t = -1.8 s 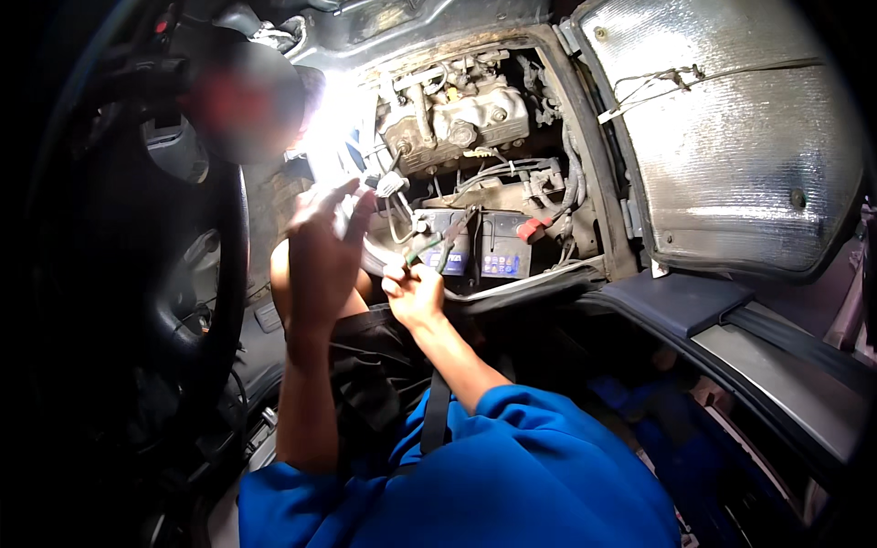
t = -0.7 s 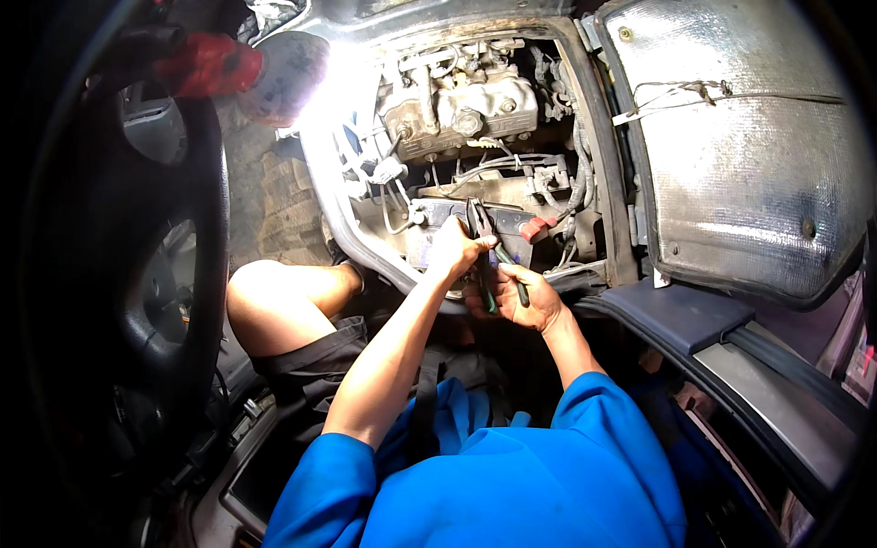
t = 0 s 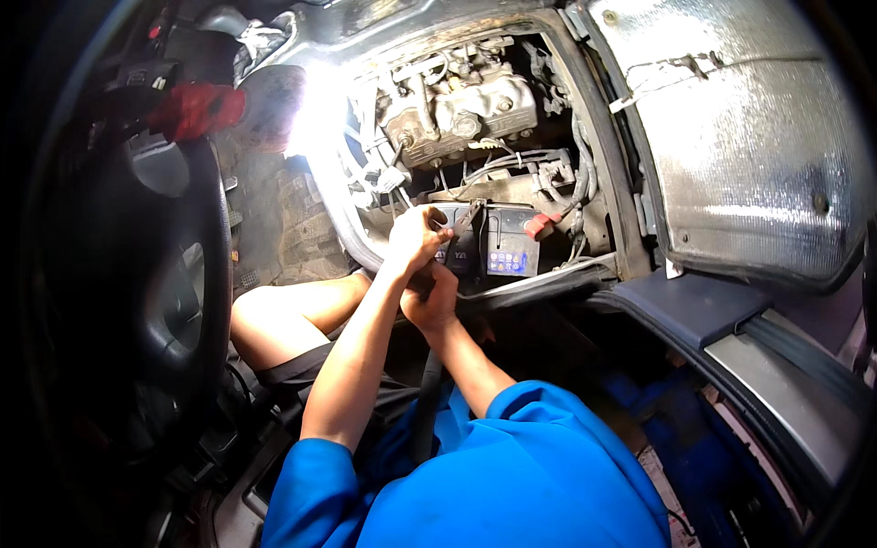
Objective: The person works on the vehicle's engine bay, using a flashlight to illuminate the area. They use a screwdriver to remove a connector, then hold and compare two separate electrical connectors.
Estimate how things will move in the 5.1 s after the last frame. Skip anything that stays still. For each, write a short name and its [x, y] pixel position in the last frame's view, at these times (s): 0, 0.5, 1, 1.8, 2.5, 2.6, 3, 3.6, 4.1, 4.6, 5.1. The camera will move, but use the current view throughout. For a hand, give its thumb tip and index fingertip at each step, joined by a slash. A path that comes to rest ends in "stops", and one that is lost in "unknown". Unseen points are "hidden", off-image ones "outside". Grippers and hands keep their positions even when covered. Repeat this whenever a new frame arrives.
green-handled pliers: [454, 236] [493, 244] [476, 239] [505, 241] [463, 237] [465, 238] [498, 242] [482, 242] [488, 245] [506, 239] [473, 241]
left hand: [456, 232]/[443, 224] [495, 243]/[481, 244] [475, 242]/[458, 243] [506, 239]/[497, 247] [452, 234]/[444, 237] [454, 231]/[444, 227] [492, 235]/[485, 242] [430, 239]/[434, 250] [483, 241]/[478, 246] [506, 243]/[499, 247] [446, 238]/[441, 242]
right hand: [430, 261]/[420, 251] [504, 277]/[480, 270] [461, 277]/[449, 266] [525, 272]/[501, 276] [439, 267]/[429, 254] [439, 267]/[428, 258] [507, 278]/[484, 271] [484, 293]/[466, 274] [494, 278]/[471, 266] [528, 273]/[501, 272] [465, 287]/[447, 263]

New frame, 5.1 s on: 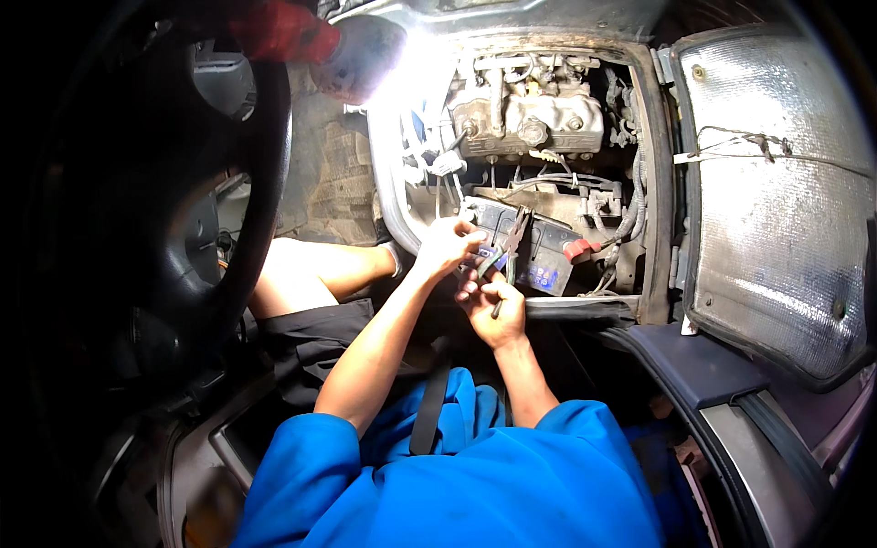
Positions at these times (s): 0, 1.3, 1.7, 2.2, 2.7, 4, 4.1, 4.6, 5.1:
green-handled pliers: [510, 247] [626, 309] [624, 311] [615, 316] stops
black-faced connector plug: hidden hidden hidden [449, 157] [431, 142] [428, 147] [428, 146] [427, 148] [437, 149]
gray multi-pin connector socket: hidden [415, 163] [425, 168] [414, 181] stops
left hand: [484, 236]/[477, 239] [412, 182]/[418, 154] [414, 181]/[422, 163] [420, 155]/[427, 136] [427, 153]/[431, 135] [420, 159]/[427, 139] [419, 159]/[426, 139] [422, 160]/[423, 139] [426, 157]/[423, 135]
right hand: [490, 289]/[478, 261] [588, 308]/[628, 324] [592, 324]/[626, 325] [455, 166]/[462, 145] [438, 159]/[444, 136] [435, 160]/[440, 141] [435, 161]/[440, 142] [431, 163]/[439, 142] [447, 153]/[439, 152]

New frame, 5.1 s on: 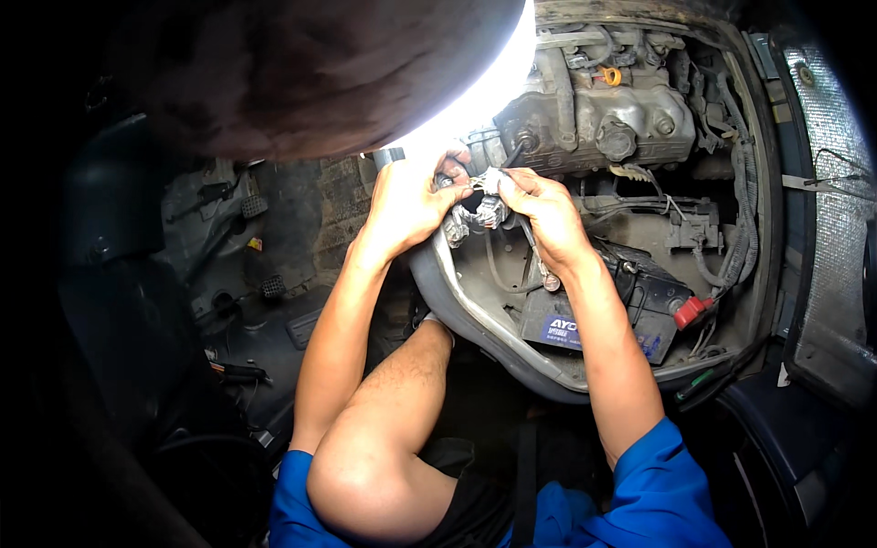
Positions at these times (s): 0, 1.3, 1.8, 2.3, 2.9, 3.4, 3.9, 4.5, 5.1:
black-faced connector plug: [489, 181] [476, 178] [476, 179] [475, 179] [475, 179] [466, 167] [498, 176] stops
gray multi-pin connector socket: [491, 211] [491, 211] [491, 211] hidden hidden [495, 201] [420, 200] [447, 237] [448, 235]
left hand: [469, 191]/[459, 157] [459, 184]/[464, 167] [459, 185]/[463, 170] [459, 186]/[461, 171] [456, 187]/[459, 172] [457, 182]/[455, 170] [451, 248]/[449, 195] [461, 251]/[457, 214] [463, 252]/[458, 214]
right hand: [501, 182]/[487, 179] [472, 195]/[491, 171] [477, 197]/[490, 165] [477, 197]/[491, 165] [477, 198]/[491, 166] [493, 209]/[511, 164] [490, 274]/[500, 215] [469, 324]/[467, 294] [466, 323]/[463, 293]

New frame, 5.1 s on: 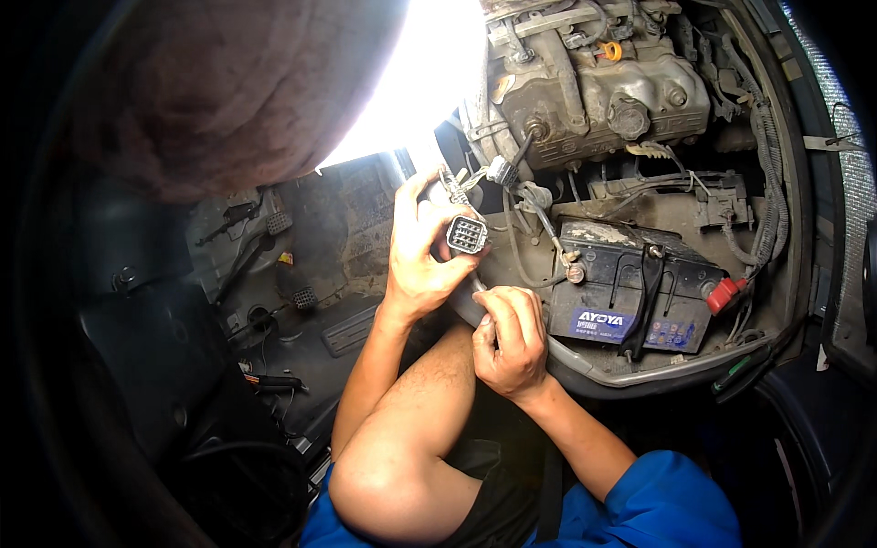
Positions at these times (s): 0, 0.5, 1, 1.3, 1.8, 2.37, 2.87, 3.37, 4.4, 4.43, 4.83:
gray multi-pin connector socket: [466, 234] [457, 238] [451, 235] [501, 207] [415, 224] [554, 172] stops
gray multi-pin connector socket: hidden hidden hidden hidden hidden [465, 221] [481, 203] [477, 200] [472, 209] [472, 210] [482, 204]
left hand: [481, 250]/[471, 212] [475, 247]/[459, 216] [469, 248]/[460, 216] [501, 222]/[499, 183] [435, 234]/[415, 197] [455, 191]/[447, 152] [480, 227]/[484, 186] [482, 212]/[477, 181] [462, 220]/[474, 190] [460, 221]/[473, 192] [469, 223]/[473, 199]
right hand: [491, 322]/[483, 292] [488, 322]/[482, 293] [491, 294]/[499, 255] [487, 254]/[511, 206] [477, 293]/[489, 254] [481, 202]/[482, 209] [496, 166]/[482, 203] [506, 219]/[490, 177] [493, 213]/[491, 189] [492, 212]/[490, 192] [508, 206]/[494, 176]

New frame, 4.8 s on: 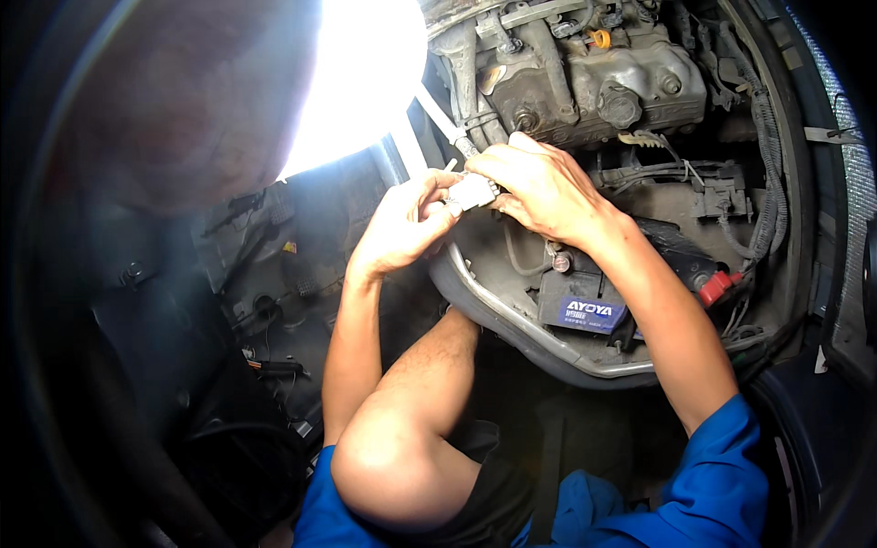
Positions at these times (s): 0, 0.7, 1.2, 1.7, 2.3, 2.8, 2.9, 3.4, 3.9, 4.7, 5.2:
gray multi-pin connector socket: [470, 193] [467, 184] [472, 178] [475, 165] [482, 199] [485, 205] [480, 204] [463, 209] [476, 205] stops
left hand: [458, 212]/[464, 188] [460, 193]/[467, 180] [469, 192]/[462, 177] [465, 168]/[462, 165] [483, 212]/[466, 165] [483, 228]/[467, 187] [484, 227]/[466, 189] [489, 223]/[462, 193] [483, 210]/[467, 191] [492, 213]/[467, 192] [483, 209]/[464, 199]
right hand: [497, 195]/[482, 166] [482, 174]/[483, 161] [488, 175]/[491, 161] [512, 173]/[498, 154] [503, 184]/[496, 177] [507, 190]/[487, 175] [506, 193]/[488, 176] [496, 203]/[485, 180] [499, 221]/[494, 192] [490, 233]/[485, 203] [487, 236]/[477, 212]

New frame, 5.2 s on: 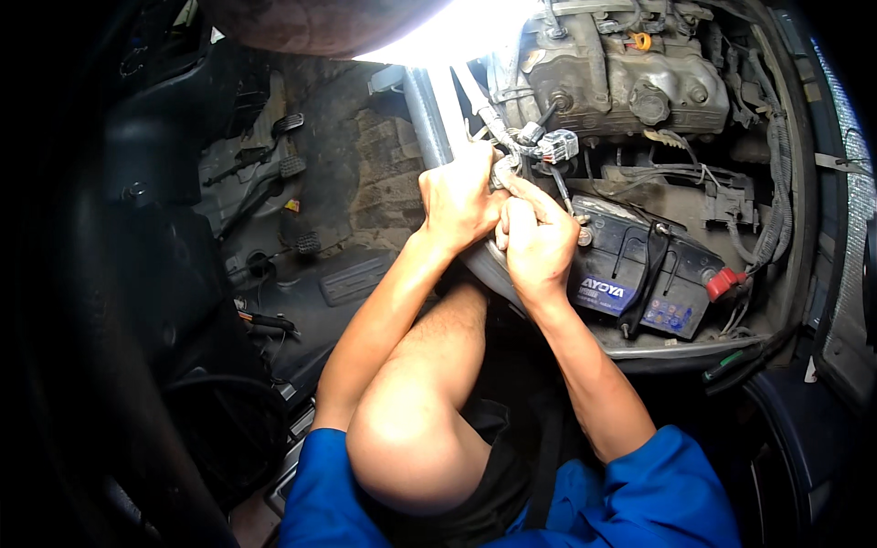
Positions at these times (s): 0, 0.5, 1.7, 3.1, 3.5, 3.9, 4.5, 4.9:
left hand: [509, 181]/[492, 167] [520, 193]/[498, 146] [495, 141]/[491, 154] [529, 203]/[510, 161] [530, 205]/[510, 163] [528, 204]/[510, 163] stops
right hand: [512, 206]/[503, 182] [533, 149]/[537, 177] [506, 129]/[518, 146] [561, 125]/[575, 144] stops

